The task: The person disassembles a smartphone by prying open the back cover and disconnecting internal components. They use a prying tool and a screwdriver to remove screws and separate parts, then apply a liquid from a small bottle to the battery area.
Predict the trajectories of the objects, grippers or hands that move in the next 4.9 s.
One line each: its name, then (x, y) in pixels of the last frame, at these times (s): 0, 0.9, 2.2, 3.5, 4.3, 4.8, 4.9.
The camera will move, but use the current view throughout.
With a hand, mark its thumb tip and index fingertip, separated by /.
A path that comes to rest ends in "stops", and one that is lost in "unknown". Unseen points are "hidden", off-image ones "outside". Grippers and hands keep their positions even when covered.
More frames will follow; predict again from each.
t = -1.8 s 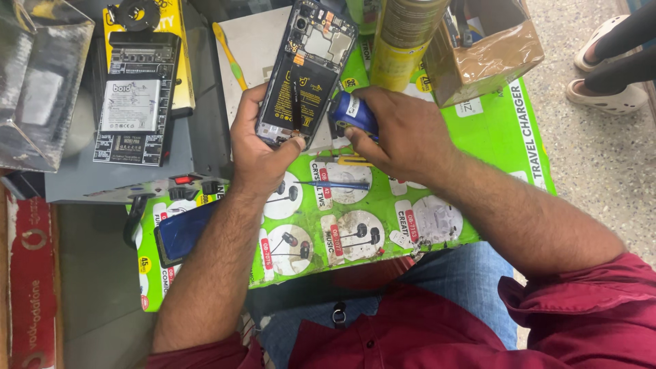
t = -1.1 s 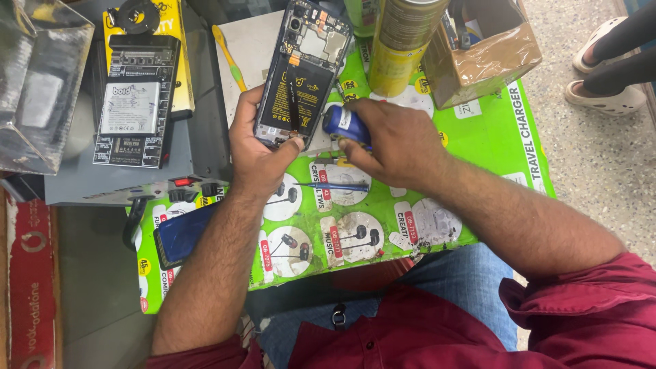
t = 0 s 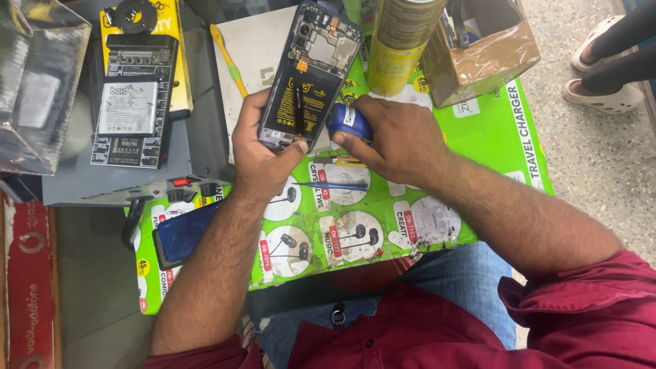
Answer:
opened smartphone with exposed battery: (310, 78) (307, 77) (311, 80) (313, 88) (327, 112) (293, 126) (287, 119)
blue electric rotary tool with yellow buttons: (353, 124) (349, 130) (373, 100) (394, 76) (433, 78) (391, 120) (382, 130)
left hand: (303, 139)/(284, 94) (304, 136)/(282, 90) (299, 142)/(285, 95) (298, 144)/(287, 100) (295, 172)/(297, 101) (208, 172)/(254, 95) (193, 150)/(243, 85)
right hand: (339, 139)/(358, 112) (338, 149)/(358, 120) (356, 113)/(380, 90) (375, 85)/(398, 68) (397, 93)/(412, 64) (359, 133)/(374, 109) (348, 144)/(363, 122)

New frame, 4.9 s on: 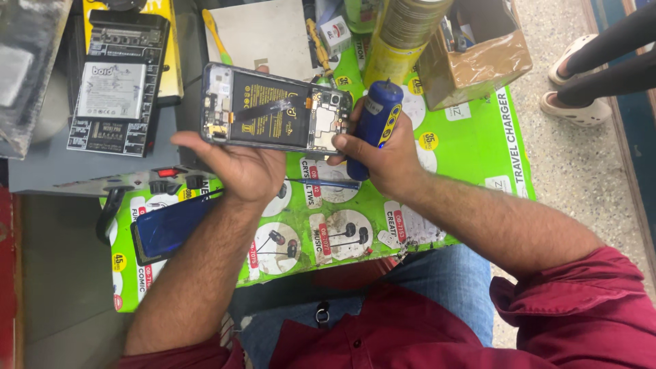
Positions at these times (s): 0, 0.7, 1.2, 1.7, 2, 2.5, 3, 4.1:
opened smartphone with exposed battery: (277, 111) (225, 90) (230, 87) (235, 88) (235, 89) (233, 91) (247, 87) (288, 85)
blue electric rotary tool with yellow buttons: (373, 128) (348, 133) (334, 144) (337, 136) (336, 138) (341, 130) (341, 144) (344, 139)
left hand: (175, 137)/(231, 72) (275, 117)/(233, 66) (268, 112)/(227, 70) (266, 116)/(213, 69) (268, 122)/(214, 75) (270, 119)/(211, 71) (274, 120)/(234, 77) (287, 127)/(259, 69)
right hand: (338, 141)/(354, 119) (345, 142)/(340, 117) (329, 161)/(326, 131) (333, 154)/(331, 119) (331, 156)/(329, 121) (336, 148)/(334, 115) (332, 159)/(341, 137) (336, 157)/(344, 126)

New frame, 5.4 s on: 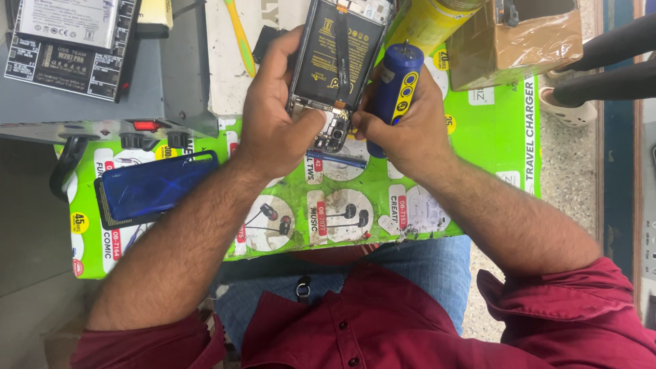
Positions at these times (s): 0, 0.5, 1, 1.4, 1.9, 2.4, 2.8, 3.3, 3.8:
opened smartphone with exposed battery: (340, 64) (340, 60) (336, 51) (287, 31) (283, 28) (291, 28) (308, 33) (321, 34) (322, 40)
blue electric rotary tool with yellow buttons: (394, 96) (398, 98) (407, 96) (389, 91) (348, 119) (357, 108) (368, 100) stops
left hand: (318, 110)/(313, 33) (322, 112)/(322, 41) (350, 125)/(329, 46) (325, 91)/(286, 36) (323, 81)/(279, 35) (327, 85)/(285, 35) (336, 92)/(294, 43) (330, 99)/(296, 40) (328, 102)/(299, 38)
right hand: (359, 120)/(377, 80) (360, 121)/(383, 78) (356, 115)/(386, 75) (364, 116)/(373, 88) (343, 144)/(339, 94) (351, 131)/(354, 78) (362, 124)/(364, 68) stops

